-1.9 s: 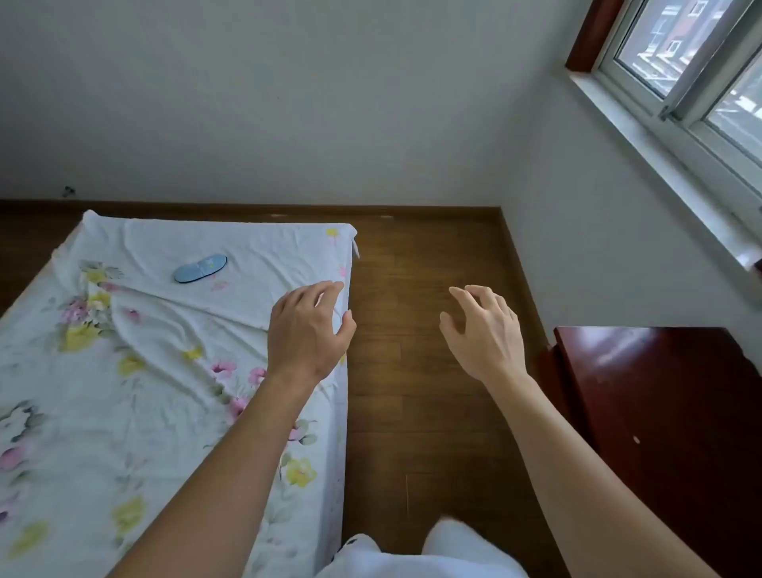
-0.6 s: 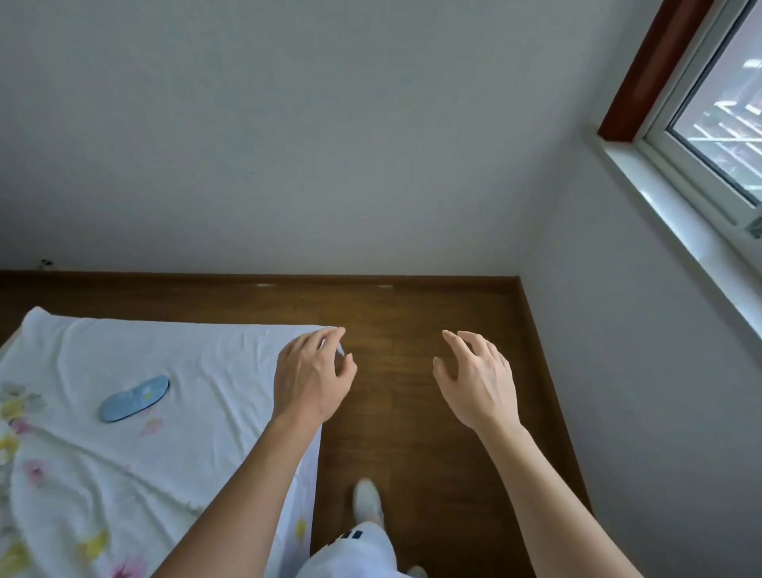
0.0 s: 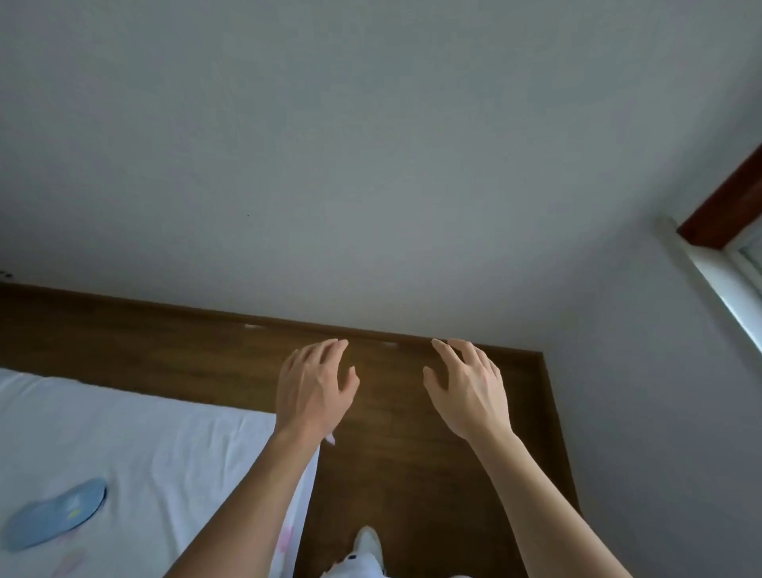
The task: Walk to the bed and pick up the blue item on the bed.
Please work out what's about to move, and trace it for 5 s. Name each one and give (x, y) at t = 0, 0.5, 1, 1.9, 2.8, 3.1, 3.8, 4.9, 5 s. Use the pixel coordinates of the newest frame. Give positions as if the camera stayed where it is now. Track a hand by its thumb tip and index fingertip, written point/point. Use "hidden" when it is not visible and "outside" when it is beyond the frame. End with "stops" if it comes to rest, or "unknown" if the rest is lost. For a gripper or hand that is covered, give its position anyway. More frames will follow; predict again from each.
blue sleep eye mask: (56, 515) (56, 515) (56, 515) (56, 515) (56, 515) (56, 515) (56, 515) outside outside
left hand: (352, 371)/(342, 347) (336, 276)/(325, 262) (288, 217)/(271, 210) (75, 278)/(53, 285) outside outside (48, 493)/(39, 522) outside outside
right hand: (428, 369)/(438, 342) (385, 265)/(391, 250) (317, 204)/(310, 195) (102, 243)/(87, 242) outside outside (31, 490)/(14, 532) outside outside

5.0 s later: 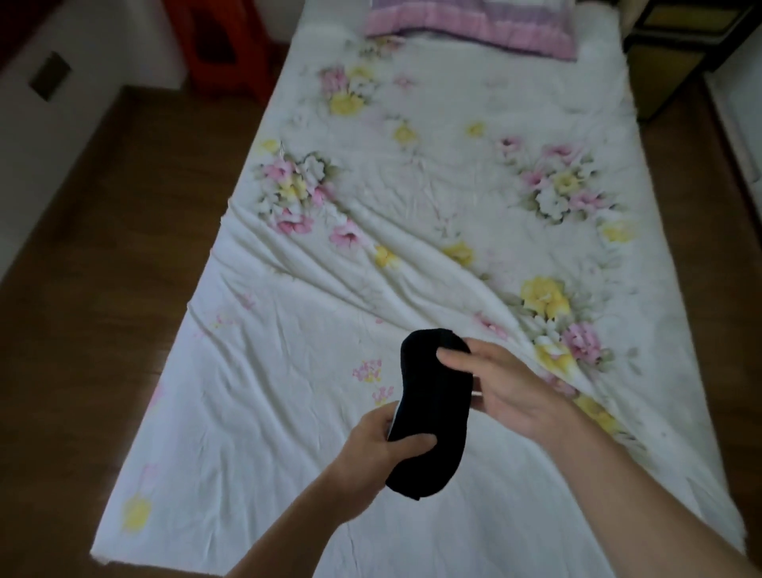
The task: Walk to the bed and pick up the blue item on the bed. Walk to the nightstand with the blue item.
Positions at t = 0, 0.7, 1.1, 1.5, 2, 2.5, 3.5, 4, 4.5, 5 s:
blue sleep eye mask: (430, 412) (389, 521) outside outside outside hidden hidden hidden hidden hidden
left hand: (435, 445)/(439, 422) (405, 556)/(444, 532) unknown
right hand: (433, 358)/(427, 358) (468, 474)/(370, 488) unknown

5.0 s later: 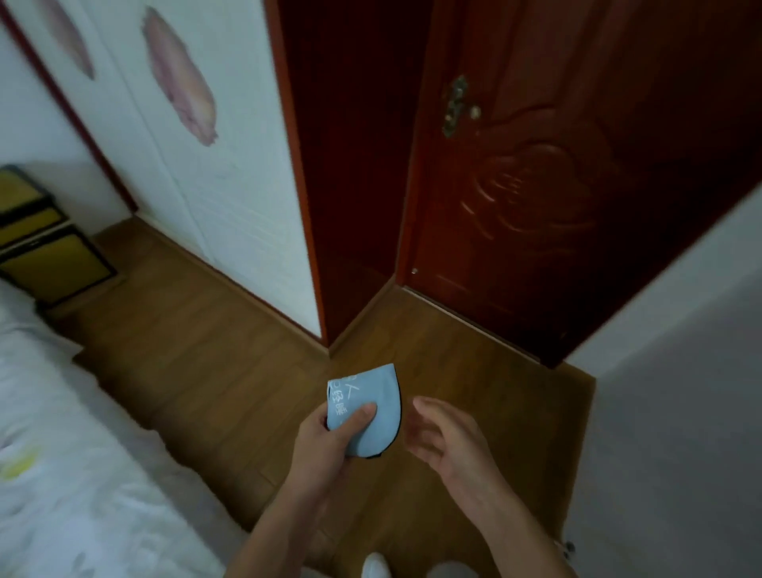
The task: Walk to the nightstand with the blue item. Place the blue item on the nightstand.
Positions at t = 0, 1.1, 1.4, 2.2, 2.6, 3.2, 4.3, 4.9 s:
blue sleep eye mask: (364, 410) (134, 222) (88, 218) outside outside outside outside outside
left hand: (374, 412)/(368, 403) (138, 210)/(133, 223) (88, 204)/(85, 220) outside outside outside outside outside
right hand: (409, 409)/(409, 402) (158, 200)/(157, 213) (108, 197)/(106, 206) outside outside outside outside outside

